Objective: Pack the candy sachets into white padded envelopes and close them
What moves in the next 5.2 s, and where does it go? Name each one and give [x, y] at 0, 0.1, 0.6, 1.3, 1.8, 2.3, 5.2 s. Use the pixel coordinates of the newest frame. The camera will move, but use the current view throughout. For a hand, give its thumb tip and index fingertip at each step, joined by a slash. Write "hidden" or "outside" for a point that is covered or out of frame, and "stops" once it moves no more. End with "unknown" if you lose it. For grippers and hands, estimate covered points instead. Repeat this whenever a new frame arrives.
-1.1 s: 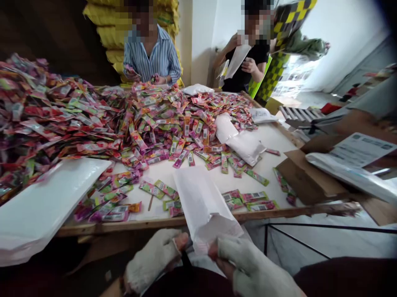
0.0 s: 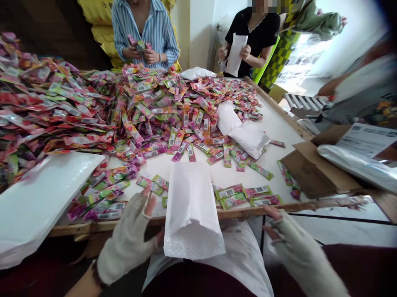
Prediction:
white padded envelope: [192, 210] [192, 209] [190, 196] [212, 97] [290, 125] [290, 125] hidden
left hand: [161, 227]/[156, 201] [167, 232]/[179, 219] [167, 210]/[161, 220] [166, 176]/[162, 158] [188, 156]/[187, 150] unknown

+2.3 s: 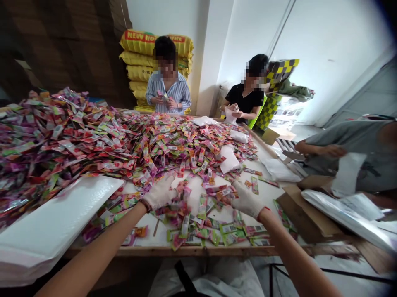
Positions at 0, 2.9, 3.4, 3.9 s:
bunch of pink and purple candy sachets: hidden hidden [168, 197] [170, 188]

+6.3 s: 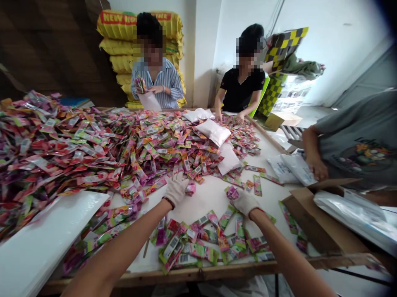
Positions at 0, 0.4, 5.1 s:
white padded envelope: [47, 239] [47, 239] [109, 211]
left hand: [189, 187]/[188, 184] [184, 195]/[184, 189] [115, 223]/[124, 212]

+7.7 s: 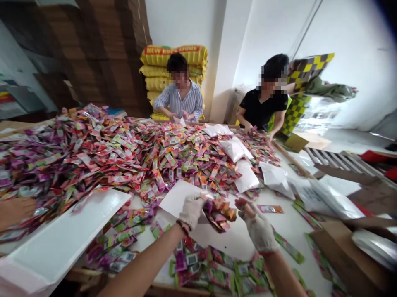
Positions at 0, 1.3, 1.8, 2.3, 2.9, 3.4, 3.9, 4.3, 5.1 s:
white padded envelope: [202, 219] [215, 191] [204, 207] [204, 215] [208, 205] [211, 207] [210, 204] [210, 200] [280, 151]
white adhesive backing strip: hidden hidden hidden hidden hidden outside [169, 282] stops
right hand: [238, 209]/[233, 205] [237, 176]/[250, 183] [229, 240]/[226, 239] [214, 227]/[214, 228] [213, 239]/[213, 235] [223, 283]/[216, 281] [233, 222]/[232, 227] [225, 210]/[226, 204] [246, 197]/[236, 187]

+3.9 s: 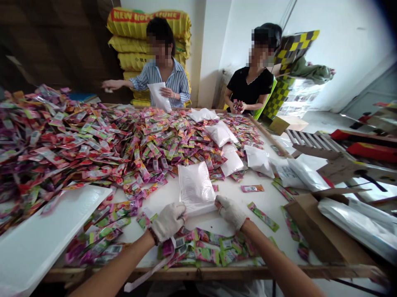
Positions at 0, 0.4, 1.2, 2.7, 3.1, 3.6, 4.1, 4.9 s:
white padded envelope: [197, 189] [197, 185] [263, 131] hidden [256, 141] stops
bunch of green and pink candy sachets: hidden hidden hidden [216, 212] [203, 224] [223, 205] [211, 210] [211, 203]
handful of mixed candy sachets: hidden hidden hidden hidden hidden [181, 208] [188, 205] [194, 207]
left hand: [187, 217]/[184, 217] [184, 199]/[181, 195] [183, 224]/[184, 206] [123, 261]/[116, 261] [173, 197]/[169, 196] [181, 205]/[177, 202] [189, 215]/[184, 205] [187, 207]/[192, 204]
right hand: [217, 203]/[217, 208] [211, 192]/[211, 187] [227, 180]/[219, 170] [218, 212]/[214, 212] [203, 229]/[203, 225] [217, 205]/[220, 199] [216, 215]/[213, 205] [216, 210]/[211, 202]

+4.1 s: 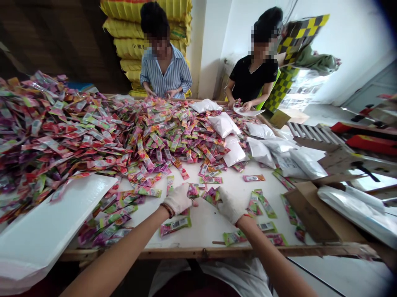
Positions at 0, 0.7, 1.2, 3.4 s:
bunch of green and pink candy sachets: [214, 197] [214, 191] [210, 177] [240, 177]
handful of mixed candy sachets: [193, 193] [198, 195] [190, 175] [179, 184]
left hand: [194, 201]/[188, 192] [191, 195]/[196, 192] [186, 175]/[189, 172] [179, 190]/[175, 187]
right hand: [219, 202]/[216, 193] [219, 197]/[214, 190] [212, 179]/[212, 172] [245, 181]/[243, 176]

